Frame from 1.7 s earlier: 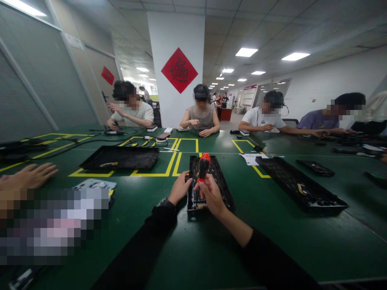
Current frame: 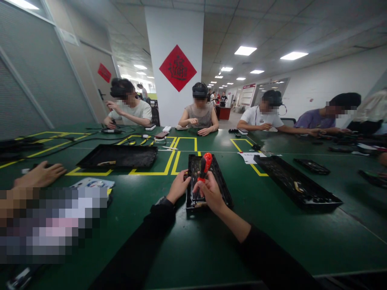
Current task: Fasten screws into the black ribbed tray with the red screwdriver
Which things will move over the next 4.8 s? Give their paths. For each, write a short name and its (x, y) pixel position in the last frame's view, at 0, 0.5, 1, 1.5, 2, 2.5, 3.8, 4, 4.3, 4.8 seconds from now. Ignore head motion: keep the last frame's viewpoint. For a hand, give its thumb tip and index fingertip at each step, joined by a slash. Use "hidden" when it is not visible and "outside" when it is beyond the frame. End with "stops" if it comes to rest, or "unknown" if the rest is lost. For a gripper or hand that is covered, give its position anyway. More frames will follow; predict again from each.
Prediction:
red and black screwdriver: (204, 171) (202, 170) (195, 172) (197, 171) (200, 171) (205, 170) (200, 170) (200, 172) (201, 173) (198, 174)
right hand: (199, 181)/(199, 175) (202, 178)/(198, 173) (199, 181)/(193, 176) (199, 182)/(194, 176) (199, 181)/(199, 175) (202, 180)/(201, 176) (192, 176)/(197, 165) (194, 162)/(199, 162) (199, 167)/(201, 163) (192, 167)/(194, 162)

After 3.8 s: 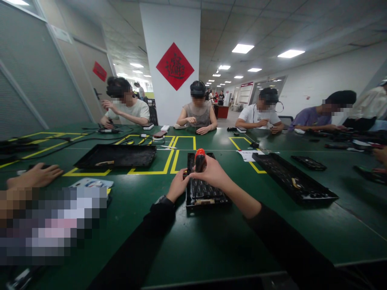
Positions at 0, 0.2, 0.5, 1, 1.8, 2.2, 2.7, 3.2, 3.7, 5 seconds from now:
right hand: (192, 174)/(196, 163) (193, 160)/(198, 161) (198, 165)/(200, 161) (191, 165)/(194, 160) (191, 160)/(195, 157) (193, 162)/(198, 159) (191, 164)/(193, 159) (195, 160)/(198, 159) (193, 162)/(194, 158) (191, 161)/(196, 159)

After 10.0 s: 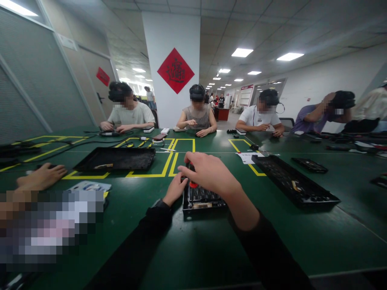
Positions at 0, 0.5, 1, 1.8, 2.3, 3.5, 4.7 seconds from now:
right hand: (184, 167)/(189, 164) (184, 170)/(186, 166) (189, 166)/(191, 165) (187, 165)/(194, 168) (187, 165)/(191, 168) (192, 165)/(193, 166) (191, 164)/(192, 162)

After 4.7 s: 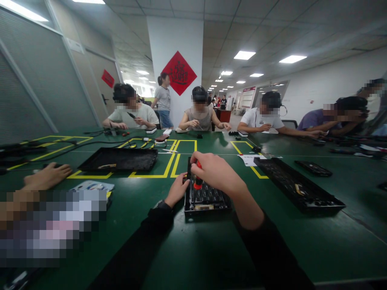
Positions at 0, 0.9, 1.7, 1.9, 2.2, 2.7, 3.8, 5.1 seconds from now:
right hand: (194, 166)/(194, 164) (191, 171)/(193, 170) (191, 175)/(190, 168) (191, 164)/(194, 165) (191, 167)/(195, 167) (191, 166)/(194, 165) (186, 168)/(192, 164) (191, 165)/(195, 163)

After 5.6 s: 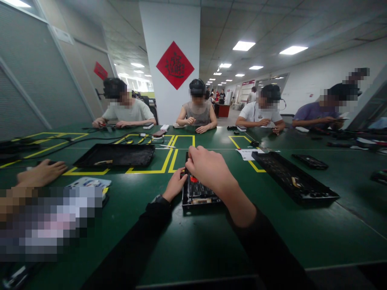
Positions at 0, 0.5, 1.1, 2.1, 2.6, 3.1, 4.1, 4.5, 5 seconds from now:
red and black screwdriver: (194, 173) (194, 173) (195, 172) (193, 173) (192, 173) (186, 168) (193, 165) stops
right hand: (189, 160)/(192, 156) (189, 161)/(190, 156) (188, 158)/(192, 157) (188, 161)/(189, 159) (184, 160)/(189, 160) (178, 167)/(181, 160) (194, 173)/(191, 168) (195, 173)/(189, 169) (198, 168)/(191, 170)

